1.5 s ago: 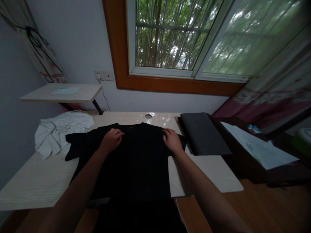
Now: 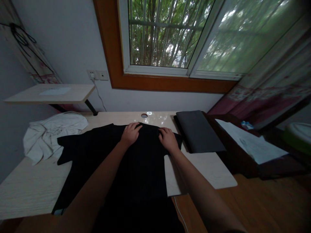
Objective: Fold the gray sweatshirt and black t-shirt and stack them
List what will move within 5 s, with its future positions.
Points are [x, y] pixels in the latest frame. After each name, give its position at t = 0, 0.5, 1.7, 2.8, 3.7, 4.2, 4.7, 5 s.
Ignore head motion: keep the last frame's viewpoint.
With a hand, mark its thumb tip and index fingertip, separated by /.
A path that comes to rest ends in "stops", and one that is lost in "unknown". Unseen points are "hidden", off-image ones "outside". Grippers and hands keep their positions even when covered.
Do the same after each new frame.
left hand: [137, 132]/[142, 127] [141, 133]/[143, 126] [111, 137]/[111, 130] [109, 130]/[107, 123] [108, 129]/[107, 122] [111, 131]/[112, 126] [152, 158]/[157, 150] [154, 161]/[160, 153]
right hand: [161, 134]/[158, 130] [159, 135]/[157, 129] [158, 135]/[156, 129] [168, 133]/[171, 132] [170, 131]/[175, 125] [172, 138]/[169, 135] [172, 138]/[172, 128] [169, 134]/[170, 123]

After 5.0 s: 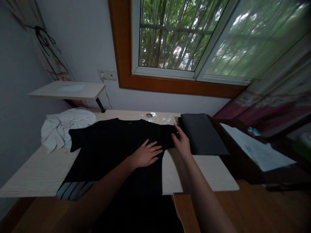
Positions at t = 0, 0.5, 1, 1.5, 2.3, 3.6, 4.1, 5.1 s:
black Nike t-shirt: [125, 160] [124, 160] [124, 160] [123, 160] [124, 160] [132, 158] [135, 155] [133, 152]
left hand: [158, 159]/[163, 152] [139, 134]/[141, 129] [144, 135]/[143, 127] [139, 139]/[139, 135] [140, 140]/[143, 135] [114, 141]/[114, 134] [119, 130]/[120, 124] [114, 136]/[115, 135]
right hand: [173, 134]/[175, 124] [155, 144]/[151, 138] [161, 150]/[162, 144] [162, 152]/[158, 145] [162, 151]/[159, 146] [166, 139]/[165, 139] [167, 135]/[165, 132] [163, 138]/[163, 133]

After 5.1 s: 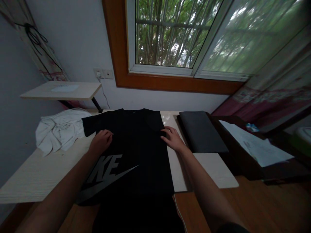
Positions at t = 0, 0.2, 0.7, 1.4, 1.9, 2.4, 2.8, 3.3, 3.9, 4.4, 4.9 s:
black Nike t-shirt: [132, 152] [132, 152] [134, 150] [133, 147] [133, 147] [134, 143] [133, 143] [135, 144] stops
left hand: [112, 136]/[113, 135] [106, 149]/[108, 144] [111, 151]/[112, 141] [114, 139]/[114, 132] [119, 147]/[120, 139] [120, 140]/[121, 133] [121, 139]/[123, 135] [123, 143]/[126, 139] [121, 143]/[124, 139] stops
right hand: [162, 137]/[161, 131] [162, 146]/[160, 140] [164, 145]/[161, 138] [167, 142]/[165, 136] [163, 147]/[160, 143] [161, 138]/[159, 131] [166, 135]/[162, 135] [172, 137]/[172, 139] [177, 159]/[175, 151] [167, 141]/[167, 132] [152, 137]/[153, 130]

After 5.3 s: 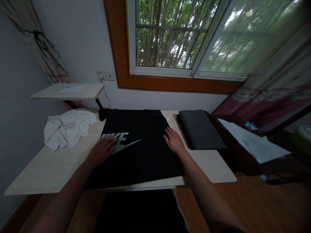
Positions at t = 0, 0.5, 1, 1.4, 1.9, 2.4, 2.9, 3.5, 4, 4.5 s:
black Nike t-shirt: [137, 142] [137, 143] [137, 147] [137, 149] [139, 154] [138, 155] [138, 157] [137, 159] [135, 159] [134, 159]
left hand: [114, 148]/[118, 140] [108, 151]/[112, 142] [105, 152]/[110, 146] [107, 146]/[107, 149] [111, 146]/[112, 145] [118, 147]/[121, 140] [115, 155]/[120, 146] [117, 153]/[120, 151] [146, 134]/[147, 129] [151, 133]/[151, 132]
right hand: [165, 136]/[166, 130] [165, 142]/[166, 133] [168, 147]/[169, 141] [170, 141]/[170, 143] [167, 142]/[169, 145] [162, 142]/[161, 137] [160, 145]/[161, 144] [169, 137]/[167, 136] [171, 138]/[168, 136] [181, 133]/[176, 133]

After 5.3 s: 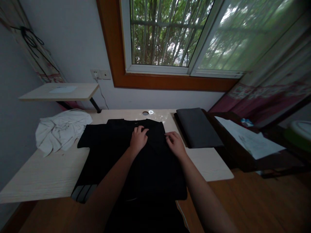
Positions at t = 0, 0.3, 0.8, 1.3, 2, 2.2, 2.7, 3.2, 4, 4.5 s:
left hand: [145, 136]/[149, 130] [149, 136]/[152, 132] [151, 138]/[153, 132] [152, 137]/[153, 130] [124, 134]/[123, 128] [120, 139]/[119, 132] [123, 140]/[120, 133] [120, 141]/[118, 133] [103, 134]/[102, 126] [87, 136]/[83, 132]
right hand: [167, 138]/[164, 136] [162, 139]/[160, 132] [159, 130]/[160, 125] [158, 134]/[159, 126] [158, 133]/[162, 127] unknown

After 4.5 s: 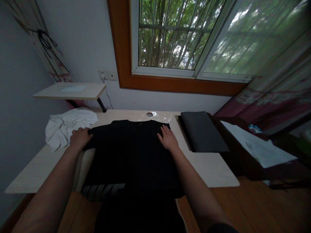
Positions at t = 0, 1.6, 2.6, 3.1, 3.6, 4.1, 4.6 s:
right hand: [159, 134]/[161, 128] [160, 134]/[161, 128] [160, 134]/[161, 128] [160, 134]/[160, 128] [144, 141]/[139, 135] [120, 144]/[118, 141] [125, 141]/[124, 142]

